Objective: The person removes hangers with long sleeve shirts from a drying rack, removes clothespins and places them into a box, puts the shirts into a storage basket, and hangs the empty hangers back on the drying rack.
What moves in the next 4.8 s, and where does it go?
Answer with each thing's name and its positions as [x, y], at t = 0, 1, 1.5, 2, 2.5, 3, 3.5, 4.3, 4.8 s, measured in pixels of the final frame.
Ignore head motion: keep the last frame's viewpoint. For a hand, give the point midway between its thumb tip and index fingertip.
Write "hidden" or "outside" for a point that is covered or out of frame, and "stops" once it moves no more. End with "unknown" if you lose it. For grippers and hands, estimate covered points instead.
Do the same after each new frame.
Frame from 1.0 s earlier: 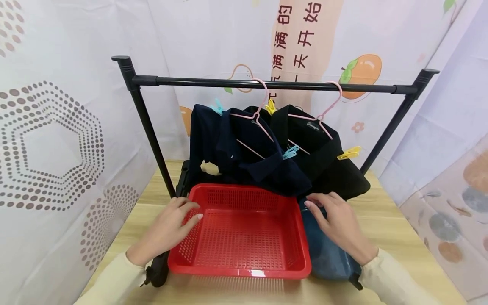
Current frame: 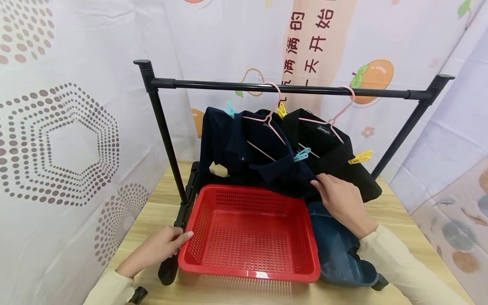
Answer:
navy collared shirt: [258, 158] [255, 161] [257, 158] [258, 166] [259, 168] [254, 183] [250, 206] [246, 216] [245, 217]
pink hanger: [268, 119] [262, 120] [263, 116] [261, 123] [263, 124] [255, 143] [250, 172] [247, 193] [247, 199]
light blue clothespin: [302, 154] [303, 151] [309, 144] [312, 150] [316, 152] [314, 170] [308, 198] [296, 220] [293, 224]
light blue clothespin: [230, 110] [221, 118] [220, 115] [215, 127] [212, 129] [200, 152] [196, 179] [197, 201] [200, 208]
right hand: [315, 185] [320, 174] [329, 168] [333, 172] [339, 177] [340, 196] [334, 223] [318, 247] [314, 251]

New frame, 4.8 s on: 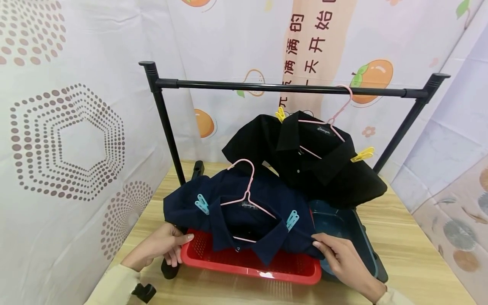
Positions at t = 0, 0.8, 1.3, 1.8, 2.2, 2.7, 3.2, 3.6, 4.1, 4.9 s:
left hand: [187, 246] [186, 246] [185, 225] [192, 220] [193, 224] [190, 227] stops
right hand: [312, 247] [309, 246] [309, 246] [311, 242] [311, 239] [305, 227] [289, 223] [287, 217] stops

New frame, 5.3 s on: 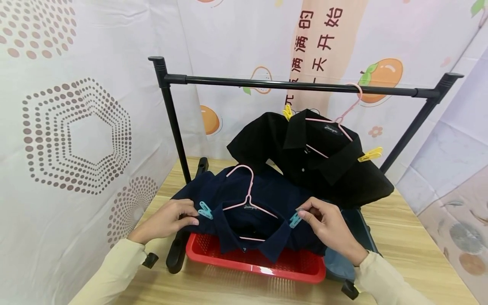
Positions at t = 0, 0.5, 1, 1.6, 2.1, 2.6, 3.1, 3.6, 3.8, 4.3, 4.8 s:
light blue clothespin: [296, 219] [299, 217] [303, 216] [307, 216] [312, 215] [320, 217] [328, 220] [338, 226] [341, 228] [348, 234] [352, 240]
right hand: [298, 215] [302, 213] [305, 213] [310, 212] [314, 212] [324, 213] [331, 217] [341, 222] [344, 224] [349, 228] [352, 236]

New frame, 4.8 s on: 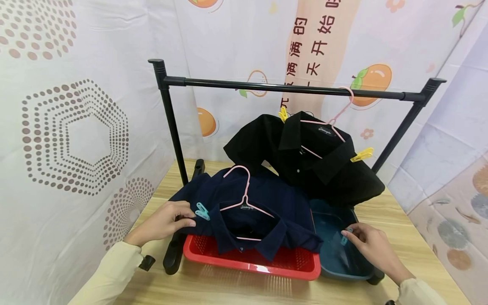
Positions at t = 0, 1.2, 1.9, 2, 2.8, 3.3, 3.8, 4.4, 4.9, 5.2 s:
light blue clothespin: [345, 238] [350, 253] hidden hidden [347, 261] [347, 261] [347, 261] hidden hidden hidden
right hand: [346, 234] [346, 250] [346, 256] [345, 256] [330, 236] [313, 225] [293, 220] [276, 213] [249, 214] [232, 211]

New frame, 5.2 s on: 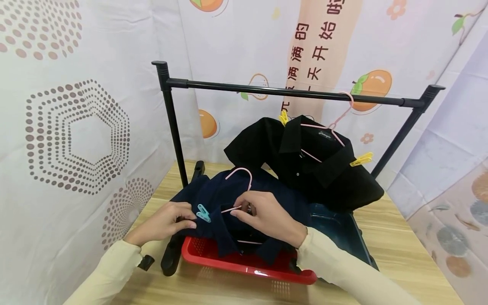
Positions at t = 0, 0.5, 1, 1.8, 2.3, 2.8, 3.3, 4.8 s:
light blue clothespin: [203, 213] [203, 213] [206, 207] [203, 211] [204, 213] [205, 210] [208, 204] [239, 207]
right hand: [231, 213] [206, 206] [192, 210] [194, 216] [194, 212] [194, 210] [199, 209] [235, 205]

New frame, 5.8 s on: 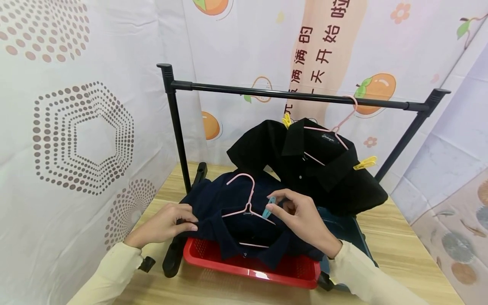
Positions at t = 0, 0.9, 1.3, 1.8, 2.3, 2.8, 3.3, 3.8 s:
light blue clothespin: [269, 208] [289, 211] [300, 214] [308, 219] [319, 223] [325, 227] [334, 232] [339, 239]
right hand: [267, 205] [290, 208] [301, 211] [310, 215] [320, 219] [327, 224] [333, 230] [337, 237]

